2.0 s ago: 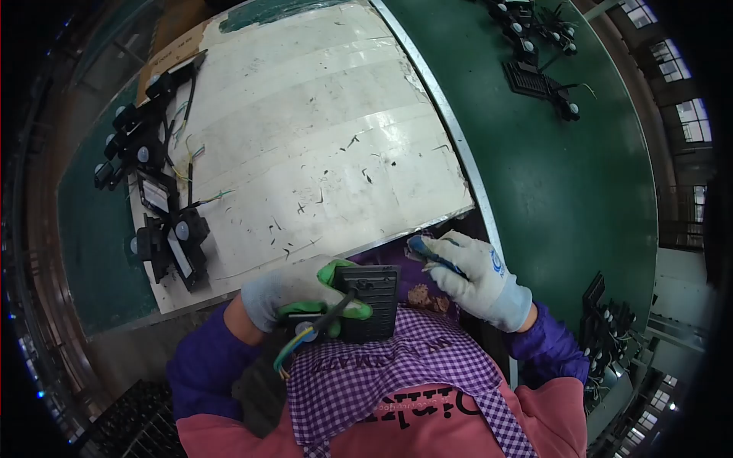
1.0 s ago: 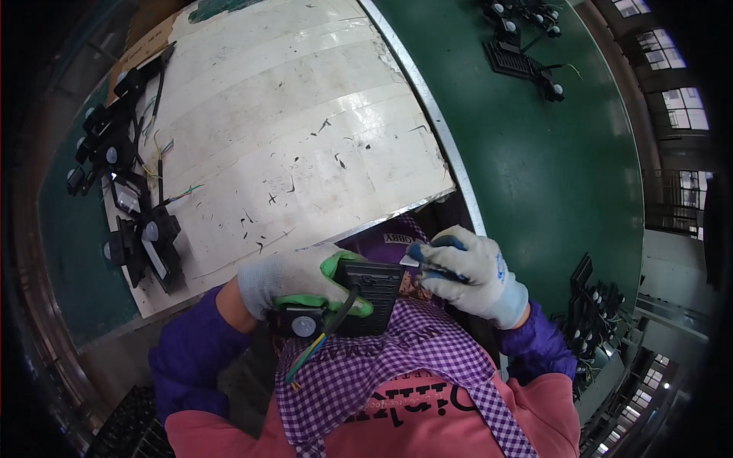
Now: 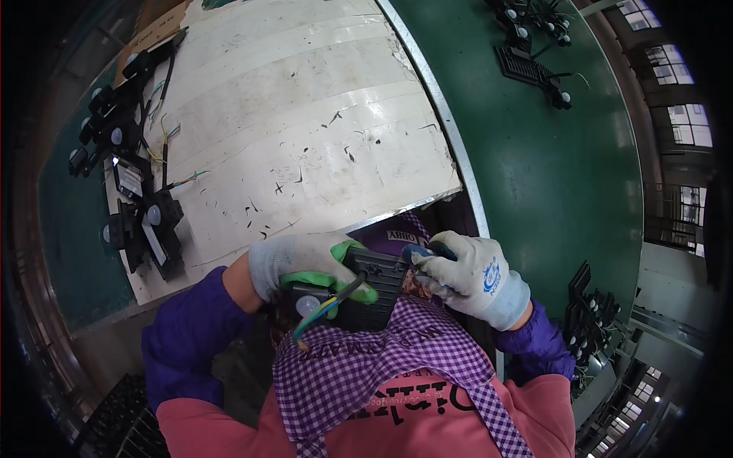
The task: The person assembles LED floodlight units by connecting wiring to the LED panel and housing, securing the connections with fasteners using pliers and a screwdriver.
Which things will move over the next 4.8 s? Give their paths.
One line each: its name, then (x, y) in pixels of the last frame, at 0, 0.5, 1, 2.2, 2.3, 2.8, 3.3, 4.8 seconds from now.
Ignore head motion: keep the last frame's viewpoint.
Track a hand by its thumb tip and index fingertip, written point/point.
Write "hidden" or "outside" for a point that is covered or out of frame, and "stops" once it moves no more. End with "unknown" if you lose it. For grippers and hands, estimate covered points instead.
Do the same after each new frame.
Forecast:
blue-handled utility knife: (424, 255) (422, 257) (453, 266) (476, 199) (473, 183) (513, 75) (169, 219) (438, 163)
black sensor floodlight: (364, 291) (371, 292) (373, 296) (419, 189) (423, 182) (485, 28) (478, 17) (478, 17)
black sensor floodlight: (125, 235) (125, 235) (125, 235) (125, 235) (125, 235) (125, 235) hidden (377, 190)
black sensor floodlight: (160, 240) (160, 240) (160, 240) (160, 240) (160, 240) (160, 240) (158, 239) (243, 68)
left hand: (371, 300)/(369, 291) (378, 303)/(377, 295) (367, 323)/(378, 294) (424, 187)/(432, 181) (422, 155)/(434, 144) (209, 238)/(164, 201) (135, 243)/(127, 225) (392, 200)/(388, 193)
right hand: (426, 281)/(420, 262) (428, 282)/(418, 263) (447, 290)/(437, 267) (452, 209)/(443, 189) (459, 190)/(449, 185) (533, 56)/(521, 54) (185, 245)/(157, 204) (435, 169)/(423, 164)

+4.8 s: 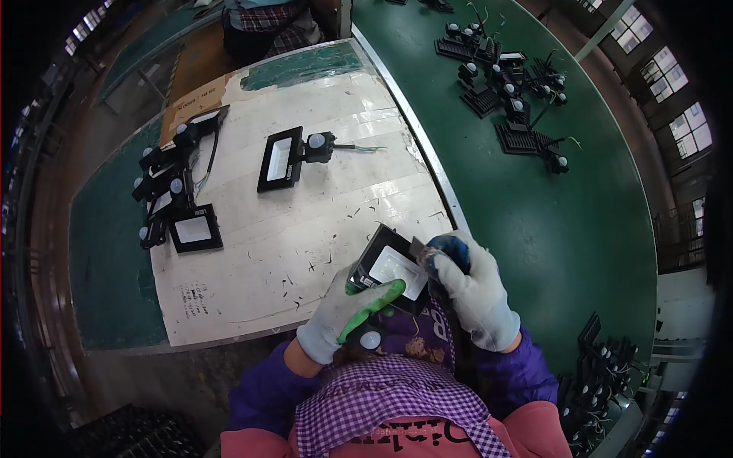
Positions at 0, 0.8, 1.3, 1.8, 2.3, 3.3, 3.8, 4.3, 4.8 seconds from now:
blue-handled utility knife: (438, 252) (435, 268) (427, 304) (428, 316) (403, 319) (425, 313) (419, 308) (406, 304) (444, 240)
black sensor floodlight: (392, 273) (396, 282) (376, 339) (376, 355) (384, 360) (383, 356) (390, 360) (388, 358) (380, 319)
left hand: (401, 282)/(400, 275) (407, 298)/(404, 283) (377, 353)/(380, 336) (376, 361)/(382, 353) (389, 367)/(386, 365) (383, 364)/(389, 352) (389, 369)/(390, 361) (390, 363)/(386, 364) (368, 329)/(385, 317)
right hand: (434, 258)/(427, 253) (423, 268)/(430, 265) (419, 311)/(424, 299) (420, 323)/(423, 308) (392, 330)/(400, 315) (419, 324)/(407, 314) (408, 323)/(405, 316) (401, 323)/(387, 313) (429, 246)/(417, 242)

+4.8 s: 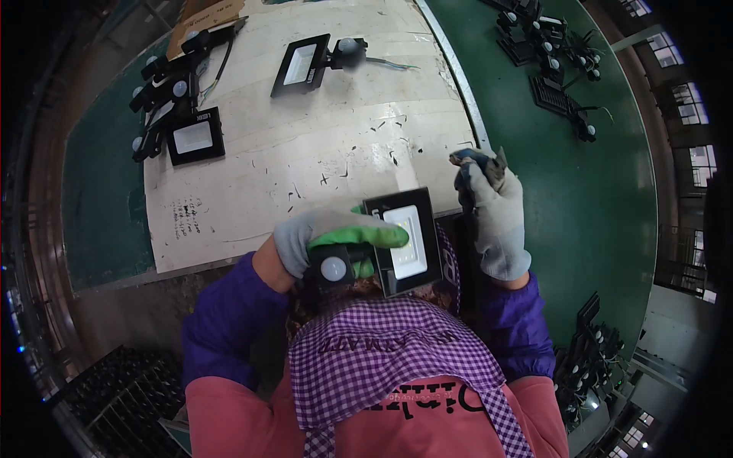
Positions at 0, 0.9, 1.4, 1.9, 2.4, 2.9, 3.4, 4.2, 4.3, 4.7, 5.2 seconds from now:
blue-handled utility knife: (481, 164) (479, 123) (455, 140) (520, 209) (491, 184) (501, 159) (473, 164) (500, 154) (498, 151) (507, 143) (490, 140)
black sensor floodlight: (401, 243) (419, 162) (439, 163) (433, 160) (428, 157) (448, 157) (441, 171) (419, 147) (434, 149) (424, 171) (411, 154)
left hand: (387, 252)/(404, 243) (401, 199)/(367, 134) (435, 184)/(423, 109) (416, 208)/(402, 120) (418, 211)/(392, 138) (460, 191)/(450, 136) (445, 193)/(440, 138) (463, 172)/(465, 156) (457, 171)/(457, 149) (434, 158)/(424, 129) (437, 178)/(423, 140)
right hand: (464, 167)/(450, 162) (465, 126)/(449, 125) (458, 135)/(463, 121) (506, 206)/(507, 189) (472, 192)/(470, 170) (480, 160)/(480, 154) (455, 161)/(454, 151) (493, 177)/(491, 138) (493, 173)/(482, 148) (500, 143)/(487, 133) (488, 143)/(471, 155)

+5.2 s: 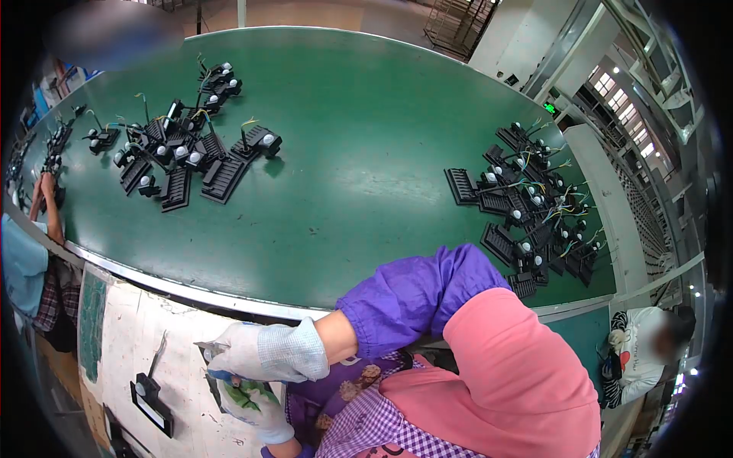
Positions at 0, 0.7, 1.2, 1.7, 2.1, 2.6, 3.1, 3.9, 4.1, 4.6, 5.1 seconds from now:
blue-handled utility knife: (215, 353) (235, 356) (214, 352) (176, 267) (125, 319) (163, 383) (209, 436) (227, 403) (221, 396) (219, 420) (230, 418)
black sensor floodlight: (227, 387) (224, 382) (233, 384) (228, 326) (193, 225) stops
black sensor floodlight: (151, 404) (151, 404) (151, 404) (151, 404) (151, 404) (162, 409) (184, 415) (189, 418) (191, 415) (227, 418) (245, 415)
left hand: (246, 386)/(217, 374) (244, 383)/(230, 370) (240, 376)/(235, 363) (212, 377)/(189, 358) (180, 424)/(182, 399) (173, 426)/(172, 407) (174, 437)/(176, 416) (214, 437)/(180, 429) (197, 449)/(190, 426) (229, 455)/(232, 433) (256, 445)/(260, 427)
right hand: (215, 366)/(226, 371) (219, 367)/(228, 375) (211, 371)/(209, 372) (158, 262)/(167, 270) (115, 322)/(116, 310) (164, 403)/(160, 392) (222, 446)/(189, 426) (223, 406)/(215, 401) (213, 396)/(207, 388) (227, 429)/(202, 418) (241, 426)/(224, 417)

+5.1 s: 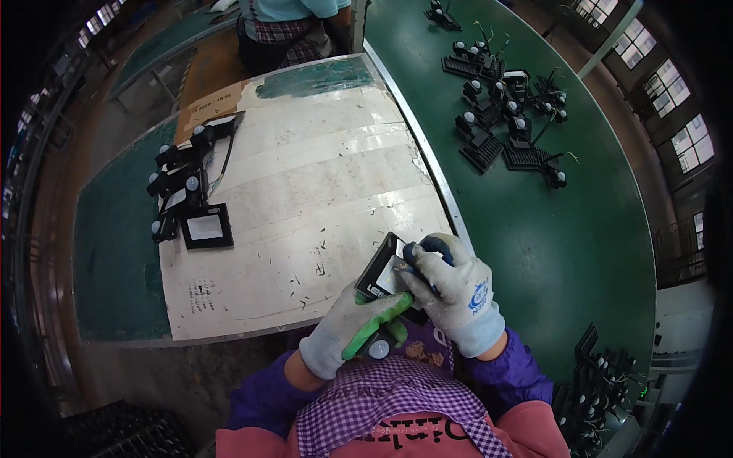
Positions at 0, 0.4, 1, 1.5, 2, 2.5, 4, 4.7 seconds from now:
blue-handled utility knife: (417, 263) (419, 273) (429, 274) (427, 324) (434, 327) (393, 322) (422, 324) (447, 199)
black sensor floodlight: (389, 273) (396, 277) (404, 294) (384, 352) (388, 352) (388, 355) (393, 306) (410, 252)
left hand: (406, 300)/(410, 294) (408, 303)/(408, 279) (419, 313)/(420, 314) (384, 359)/(385, 355) (386, 360)/(389, 355) (387, 363)/(392, 359) (382, 294)/(398, 319) (404, 274)/(398, 210)
right hand: (408, 276)/(415, 257) (414, 282)/(423, 270) (423, 287)/(430, 275) (422, 340)/(423, 330) (427, 343)/(432, 332) (398, 338)/(397, 320) (403, 337)/(409, 306) (437, 207)/(428, 201)

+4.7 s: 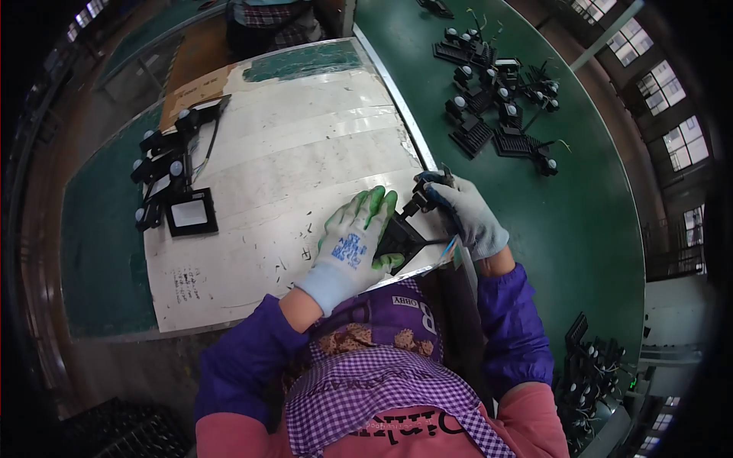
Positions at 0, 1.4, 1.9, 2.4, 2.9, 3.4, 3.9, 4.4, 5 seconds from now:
blue-handled utility knife: (438, 181) hidden (453, 276) (450, 210) (463, 209) (474, 216) (479, 215) (498, 229) hidden
black sensor floodlight: (399, 236) (394, 235) (400, 228) (378, 220) (392, 217) (404, 211) (413, 206) (399, 213) (489, 86)
left hand: (393, 257)/(386, 192) (406, 261)/(379, 195) (415, 244)/(398, 195) (416, 241)/(423, 219) (422, 245)/(429, 213) (442, 234)/(439, 212) (441, 242)/(439, 223) (453, 263)/(459, 225) (208, 202)/(190, 184)
right hand: (427, 189)/(417, 183) (418, 244)/(419, 233) (456, 269)/(455, 254) (443, 219)/(434, 203) (447, 209)/(438, 209) (460, 202)/(451, 217) (466, 201)/(456, 215) (479, 213)/(481, 224) (528, 87)/(521, 84)

